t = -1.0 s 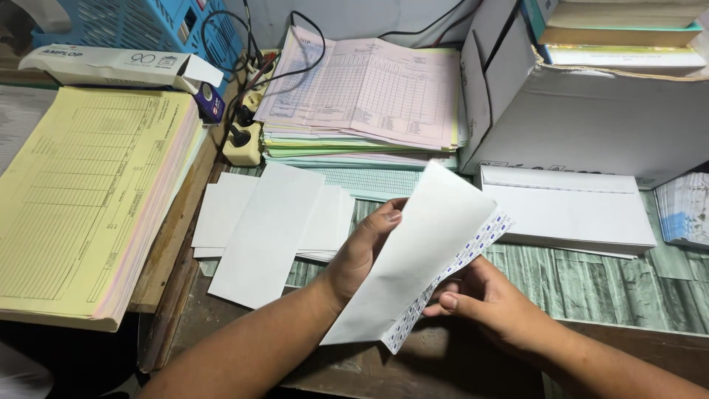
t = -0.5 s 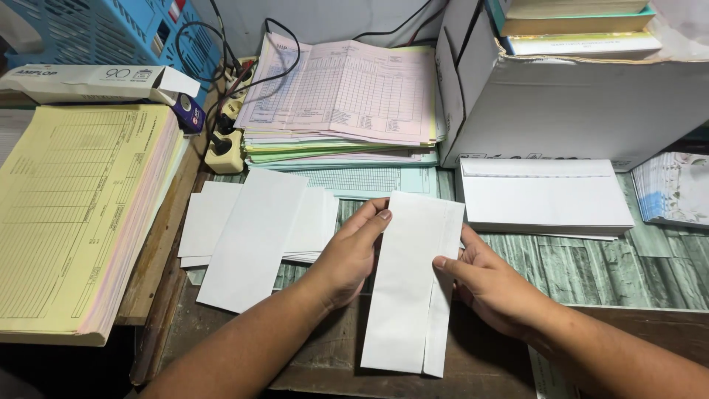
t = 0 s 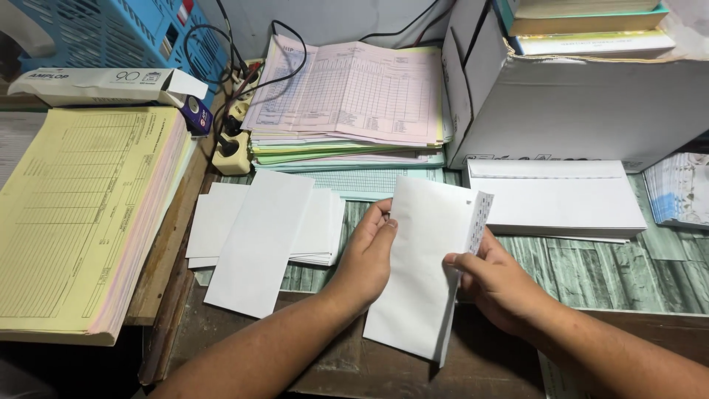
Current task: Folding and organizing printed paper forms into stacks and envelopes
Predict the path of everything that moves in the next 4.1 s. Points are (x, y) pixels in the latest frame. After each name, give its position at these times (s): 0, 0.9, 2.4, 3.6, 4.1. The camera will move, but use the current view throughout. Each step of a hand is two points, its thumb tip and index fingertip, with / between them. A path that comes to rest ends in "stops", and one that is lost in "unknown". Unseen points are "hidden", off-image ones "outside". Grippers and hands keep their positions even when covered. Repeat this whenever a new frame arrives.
white envelope with patterned flap lining: (424, 269) (425, 251) (410, 231) (503, 161) (546, 197)
creased yellow printed form: hidden (428, 245) (546, 256) (452, 262) (470, 289)
left hand: (392, 228)/(408, 210) (424, 260)/(383, 175) (426, 241)/(341, 162) (431, 255)/(381, 183) (425, 259)/(390, 197)
right hand: (449, 264)/(450, 233) (453, 245)/(492, 202) (523, 222)/(491, 221) (501, 242)/(513, 191) (539, 216)/(535, 214)

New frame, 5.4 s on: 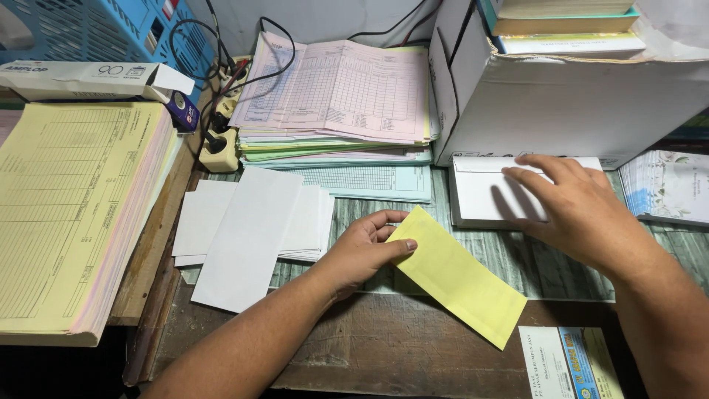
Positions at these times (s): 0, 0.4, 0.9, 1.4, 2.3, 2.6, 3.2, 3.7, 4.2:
creased yellow printed form: (456, 276) (433, 262) (412, 247) (425, 240) (431, 208) (432, 184) (512, 262) (524, 285) (452, 325)
left hand: (413, 245)/(412, 220) (397, 216)/(393, 200) (392, 210)/(361, 174) (434, 272)/(389, 194) (390, 226)/(376, 182) (347, 196)/(350, 173) (397, 291)/(405, 265) (434, 345)/(432, 275) (378, 354)/(391, 270)
right hand: (515, 221)/(508, 174) (451, 248)/(423, 250) (436, 248)/(433, 226) (436, 244)/(450, 231) (488, 201)/(504, 198) (537, 172)/(552, 167) (557, 226)/(566, 225) (621, 252)/(619, 229) (554, 307)/(516, 284)

